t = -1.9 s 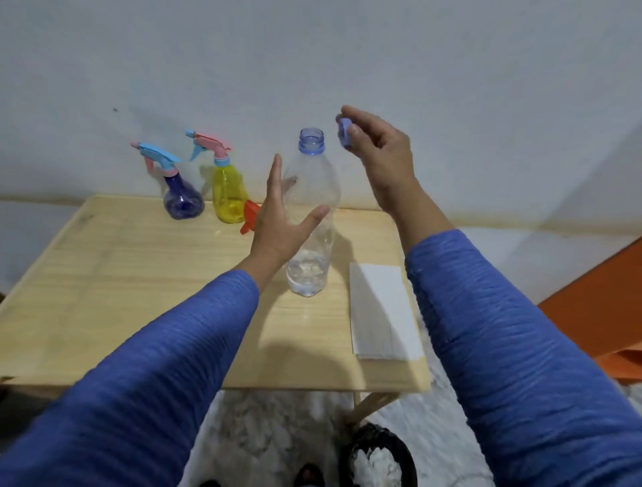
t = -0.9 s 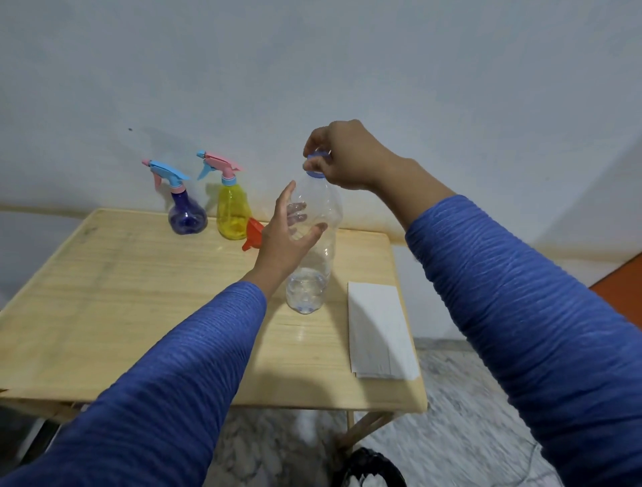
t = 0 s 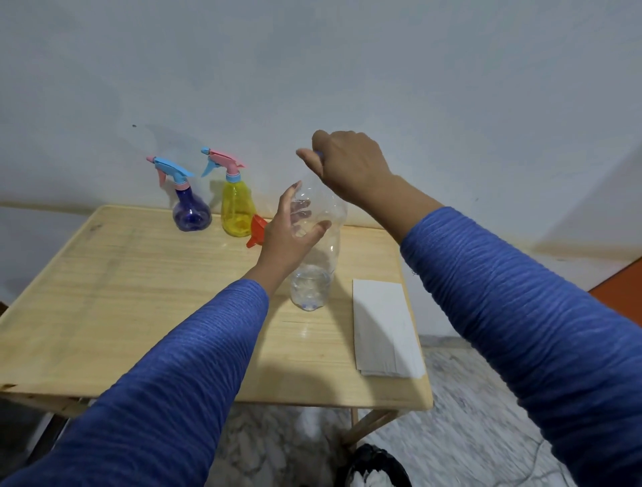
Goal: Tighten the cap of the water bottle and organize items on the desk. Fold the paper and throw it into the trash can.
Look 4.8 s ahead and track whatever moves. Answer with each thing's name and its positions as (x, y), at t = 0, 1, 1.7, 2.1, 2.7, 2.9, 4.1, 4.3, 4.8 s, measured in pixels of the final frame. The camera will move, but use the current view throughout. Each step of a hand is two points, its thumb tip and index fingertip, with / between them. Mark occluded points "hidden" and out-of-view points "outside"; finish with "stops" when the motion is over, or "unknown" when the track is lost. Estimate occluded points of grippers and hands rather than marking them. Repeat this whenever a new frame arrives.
clear plastic water bottle: (318, 233) (326, 221) (322, 209) (339, 172) (334, 165) (333, 165) (330, 174) stops
blue bottle cap: hidden (331, 155) (319, 135) (340, 103) (340, 107) stops
red plastic funnel: (258, 230) (258, 230) (265, 222) (281, 223) (283, 228) stops
left hand: (330, 222)/(302, 183) (301, 271)/(293, 220) (269, 230)/(280, 232) (278, 227)/(281, 210) (283, 233)/(266, 219) (285, 231)/(266, 219) (358, 310)/(370, 297) (365, 325)/(379, 312) (349, 334)/(365, 324)
right hand: (302, 144)/(323, 150) (301, 240)/(353, 206) (296, 221)/(344, 190) (316, 187)/(357, 149) (319, 181)/(357, 143) (318, 183)/(357, 147) (370, 325)/(383, 321) (367, 358)/(367, 364) (343, 349)/(374, 341)

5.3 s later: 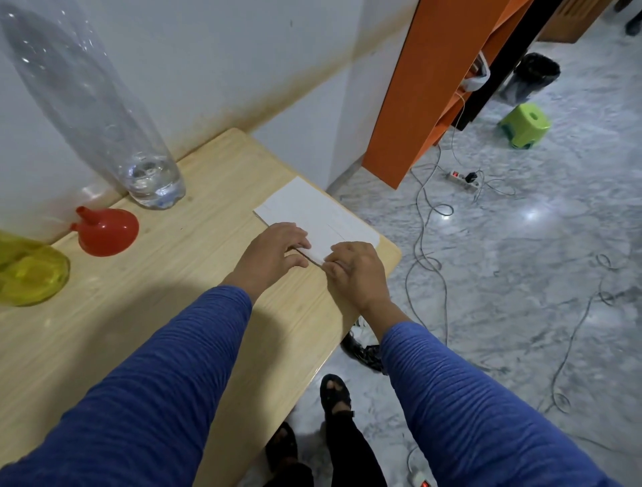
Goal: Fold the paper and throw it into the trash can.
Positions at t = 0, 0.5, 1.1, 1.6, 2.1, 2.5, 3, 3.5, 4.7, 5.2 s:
white paper tissue sheet: (318, 221) (316, 221) (284, 201) (142, 264) (164, 280) (97, 307) outside outside outside outside
left hand: (306, 259)/(307, 246) (304, 242)/(307, 241) (253, 176)/(256, 180) (159, 281)/(157, 281) (168, 291)/(121, 279) (96, 316)/(57, 300) outside (38, 483)/outside outside outside
right hand: (330, 263)/(329, 264) (320, 262)/(327, 250) (322, 187)/(314, 186) (226, 245)/(211, 247) (187, 284)/(180, 250) (133, 296)/(121, 267) outside (73, 452)/(49, 417) outside outside

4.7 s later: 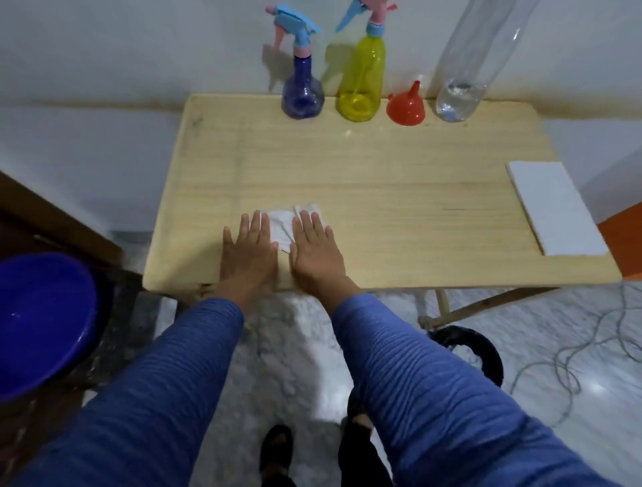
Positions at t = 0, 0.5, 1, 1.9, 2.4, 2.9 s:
white paper tissue sheet: (284, 227) (303, 258) (481, 256) (632, 354) outside (511, 367)
left hand: (273, 239)/(262, 211) (293, 272)/(284, 239) (478, 272)/(466, 237) (620, 341)/(634, 338) outside (509, 360)/(507, 350)
right hand: (294, 242)/(298, 214) (315, 274)/(320, 245) (490, 267)/(494, 241) outside outside (520, 375)/(522, 372)

